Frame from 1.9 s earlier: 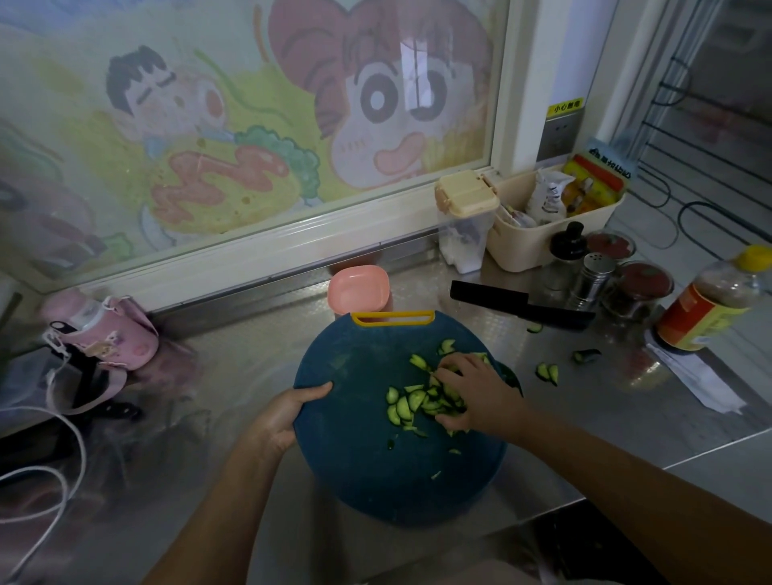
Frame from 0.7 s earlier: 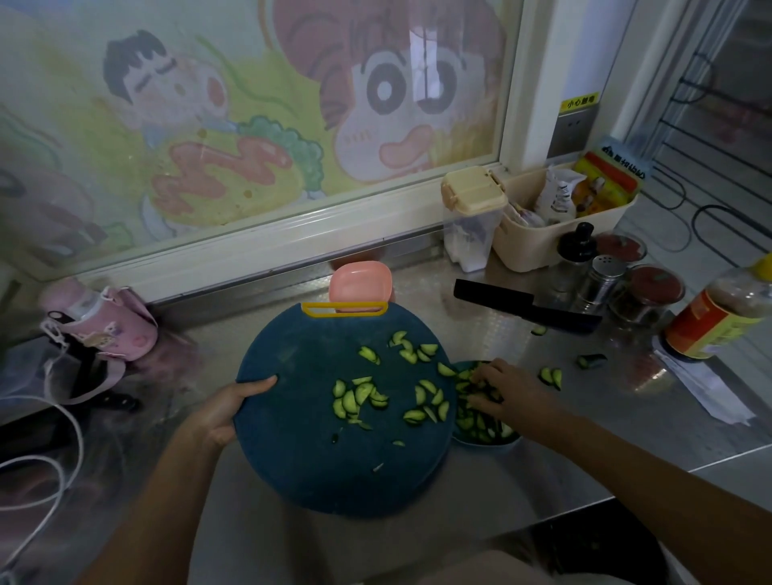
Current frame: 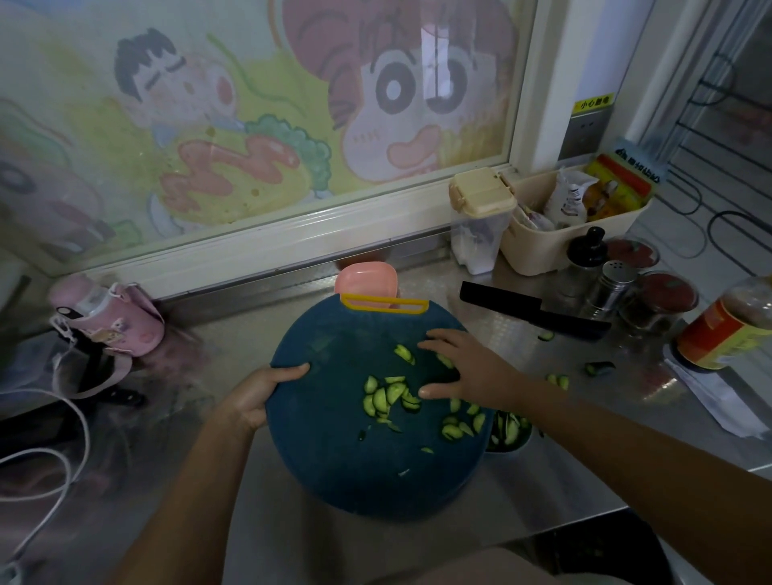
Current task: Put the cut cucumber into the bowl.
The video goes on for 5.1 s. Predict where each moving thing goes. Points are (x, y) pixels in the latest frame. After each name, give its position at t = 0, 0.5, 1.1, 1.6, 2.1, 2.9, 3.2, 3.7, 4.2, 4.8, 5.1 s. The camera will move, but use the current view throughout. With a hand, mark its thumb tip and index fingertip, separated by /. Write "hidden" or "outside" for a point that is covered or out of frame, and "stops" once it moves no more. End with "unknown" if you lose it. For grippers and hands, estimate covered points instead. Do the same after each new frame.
round blue cutting board with yellow handle: (379, 404) (376, 400) (370, 398) (333, 376) (403, 372) (401, 379) (402, 378) (401, 372) (395, 376) (396, 387) (387, 389)
pile of cut cucumber slices: (416, 394) (409, 389) (389, 386) (348, 365) (406, 363) (440, 375) (449, 376) (444, 369) (437, 376) (453, 380) (467, 386)
left hand: (316, 375)/(329, 369) (320, 369)/(328, 367) (304, 370)/(318, 364) (267, 361)/(280, 354) (335, 346)/(347, 341) (339, 353)/(349, 346) (335, 345)/(348, 342) (336, 340)/(344, 337) (328, 341)/(339, 339) (327, 352)/(340, 348) (319, 359)/(331, 355)
right hand: (419, 389)/(416, 340) (431, 431)/(422, 377) (447, 420)/(450, 404) (451, 403)/(455, 388) (386, 395)/(363, 336) (425, 397)/(420, 383) (448, 402)/(425, 382) (424, 402)/(418, 376) (425, 409)/(415, 381) (436, 400)/(437, 385) (453, 402)/(451, 392)

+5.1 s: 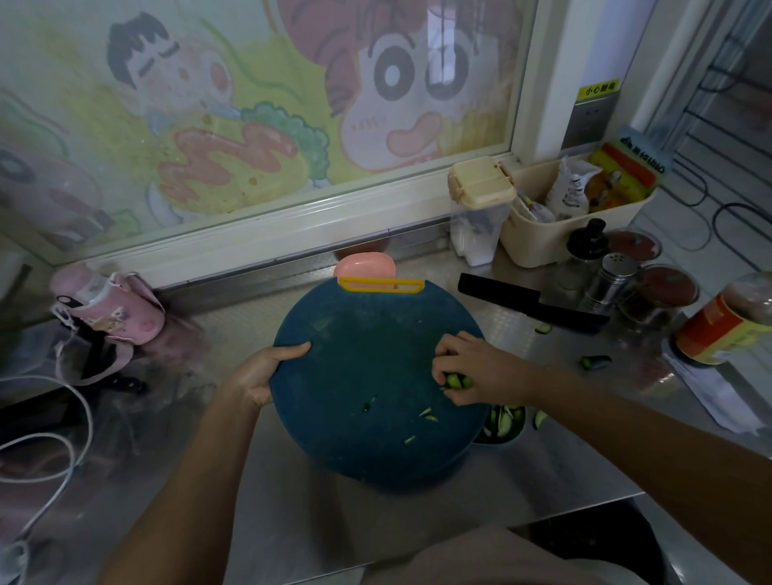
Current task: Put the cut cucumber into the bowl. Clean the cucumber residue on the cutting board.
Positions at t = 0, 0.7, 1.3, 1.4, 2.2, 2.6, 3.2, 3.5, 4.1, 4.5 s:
round blue cutting board with yellow handle: (380, 381) (336, 384) (350, 385) (350, 382) (362, 356) (359, 347) (313, 412) (313, 419) (334, 418) (345, 409)
pile of cut cucumber slices: (456, 380) (476, 399) (485, 410) (485, 410) (485, 410) (485, 410) (485, 410) (485, 410) (485, 410) (482, 403)
left hand: (313, 350)/(326, 347) (270, 358)/(286, 354) (286, 358)/(302, 354) (284, 357)/(299, 352) (307, 341)/(317, 339) (292, 345)/(309, 344) (233, 437)/(265, 433) (247, 457)/(273, 451) (314, 478)/(303, 499) (320, 462)/(319, 498)
right hand: (446, 394)/(444, 385) (463, 401)/(460, 384) (485, 375)/(453, 375) (491, 380)/(468, 383) (458, 362)/(424, 349) (503, 332)/(508, 347) (507, 385)/(521, 351) (465, 411)/(477, 368) (506, 388)/(504, 360) (506, 418)/(503, 417)

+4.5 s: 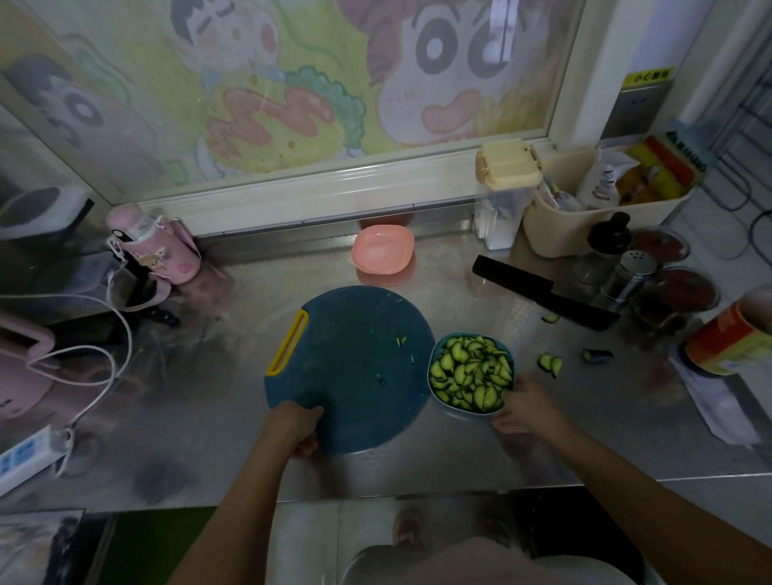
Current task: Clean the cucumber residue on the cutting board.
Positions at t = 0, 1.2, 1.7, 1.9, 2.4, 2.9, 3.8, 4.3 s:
round blue cutting board with yellow handle: (350, 368) (359, 383) (359, 383) (359, 383) (359, 383) (375, 394) (405, 373) (462, 342)
small teal bowl: (470, 374) (444, 253) (436, 237) stops
black kitchen knife: (544, 292) (544, 292) (544, 292) (544, 292) (544, 292) (542, 276) (510, 326) (630, 331)
pile of cut cucumber slices: (470, 373) (444, 251) (436, 236) stops
left hand: (318, 406)/(312, 435) (383, 289)/(386, 257) (389, 282)/(383, 262) (383, 299)/(377, 283) (322, 359)/(307, 338) (338, 373)/(286, 376) (369, 345)/(364, 352) (424, 298)/(436, 293)
right hand: (496, 394)/(493, 394) (466, 269)/(466, 262) (456, 257)/(453, 266) (507, 270)/(502, 273) (586, 325)/(585, 308) (576, 307)/(588, 298) (511, 378)/(516, 373) (603, 386)/(615, 392)

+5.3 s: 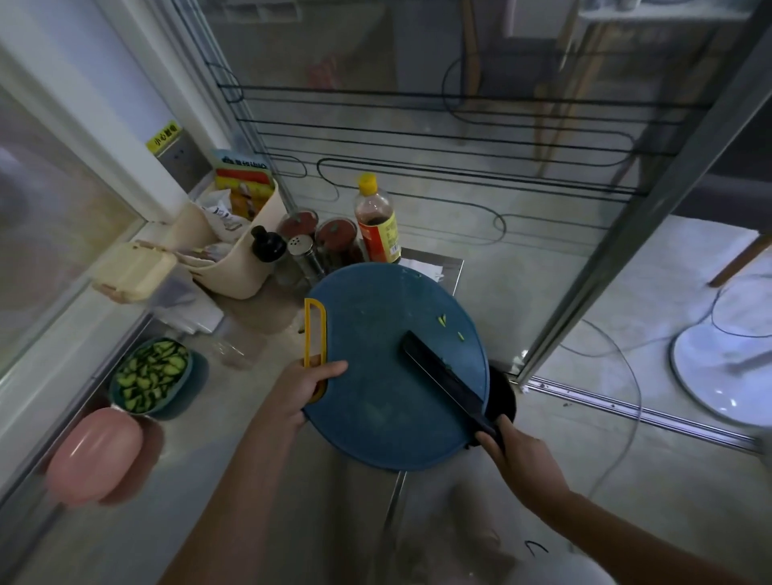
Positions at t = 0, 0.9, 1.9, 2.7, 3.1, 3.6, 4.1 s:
round blue cutting board with yellow handle: (394, 365) (392, 371) (403, 377) (399, 379) (412, 380) (412, 372) (397, 358)
black kitchen knife: (450, 385) (501, 400) (448, 387) (456, 363) (459, 364) (469, 390) (489, 403)
left hand: (348, 370)/(354, 361) (355, 379)/(357, 370) (370, 382)/(371, 374) (372, 384)/(368, 381) (390, 383)/(388, 382) (388, 377)/(386, 376) (368, 367)/(366, 362)
right hand: (477, 432)/(489, 435) (516, 447)/(521, 458) (452, 436)/(455, 454) (455, 404)/(449, 421) (447, 398)/(440, 418) (464, 425)/(453, 440) (492, 424)/(491, 459)

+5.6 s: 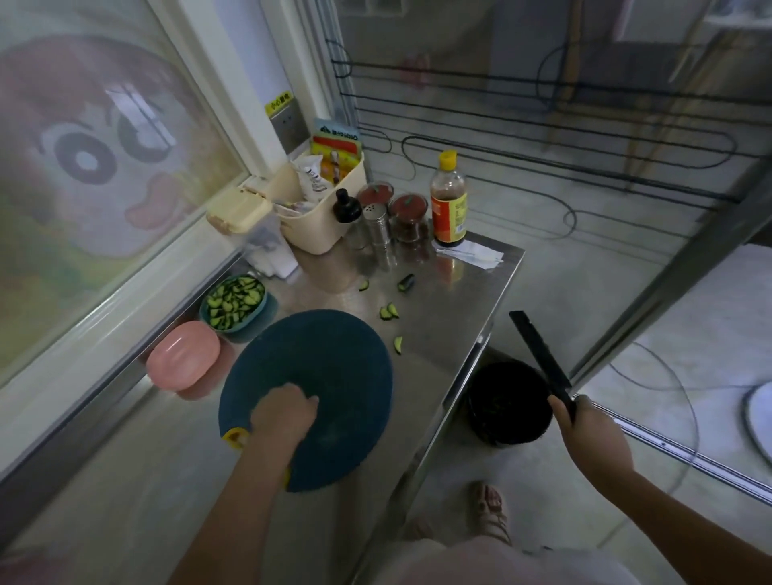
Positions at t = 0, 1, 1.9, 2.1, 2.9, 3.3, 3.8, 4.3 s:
black kitchen knife: (545, 362) (600, 355) (607, 340) (586, 315) (375, 319) (343, 302) (372, 311) (395, 309)
few loose cucumber scraps: (388, 311) (388, 311) (388, 311) (388, 311) (388, 311) (388, 311) (388, 311) (408, 308)
left hand: (314, 394)/(298, 416) (538, 368)/(578, 329) (552, 326)/(546, 354) (566, 336)/(573, 358) (394, 327)/(404, 343) (349, 323)/(342, 329) (380, 339)/(370, 343) (410, 327)/(407, 333)
right hand: (556, 398)/(573, 410) (605, 368)/(621, 364) (616, 374)/(634, 391) (600, 347)/(596, 370) (426, 369)/(431, 367) (481, 319)/(485, 304) (483, 324)/(483, 300) (433, 384)/(428, 338)

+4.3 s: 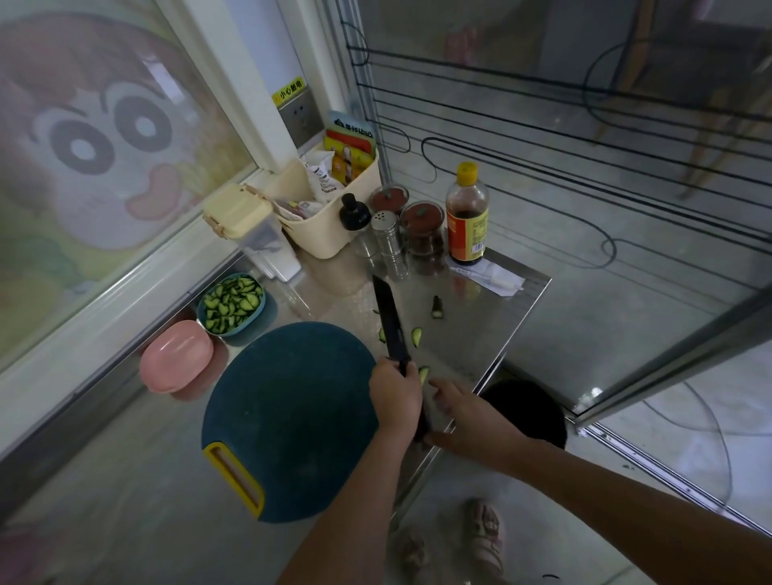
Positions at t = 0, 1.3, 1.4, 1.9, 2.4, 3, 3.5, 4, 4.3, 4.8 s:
black kitchen knife: (394, 338) (423, 367) (433, 359) (385, 342) (430, 348) (413, 345) (390, 346) (398, 327) (401, 329) (427, 338)
few loose cucumber scraps: (410, 337) (413, 337) (413, 335) (409, 327) (419, 330) (430, 333) stops
left hand: (409, 361)/(405, 366) (363, 394)/(340, 358) (364, 394)/(341, 358) (363, 394)/(340, 358) (365, 394)/(343, 358) (404, 385)/(409, 386) (403, 356)/(398, 378) (388, 366)/(384, 369) (392, 366)/(387, 358) (421, 375)/(416, 369)
right hand: (422, 436)/(425, 378) (451, 416)/(463, 414) (460, 409)/(474, 406) (404, 383)/(416, 382) (446, 401)/(458, 401) (428, 404)/(440, 410) (398, 397)/(404, 374) (508, 371)/(509, 370) (532, 353)/(531, 337) (534, 348)/(529, 328)

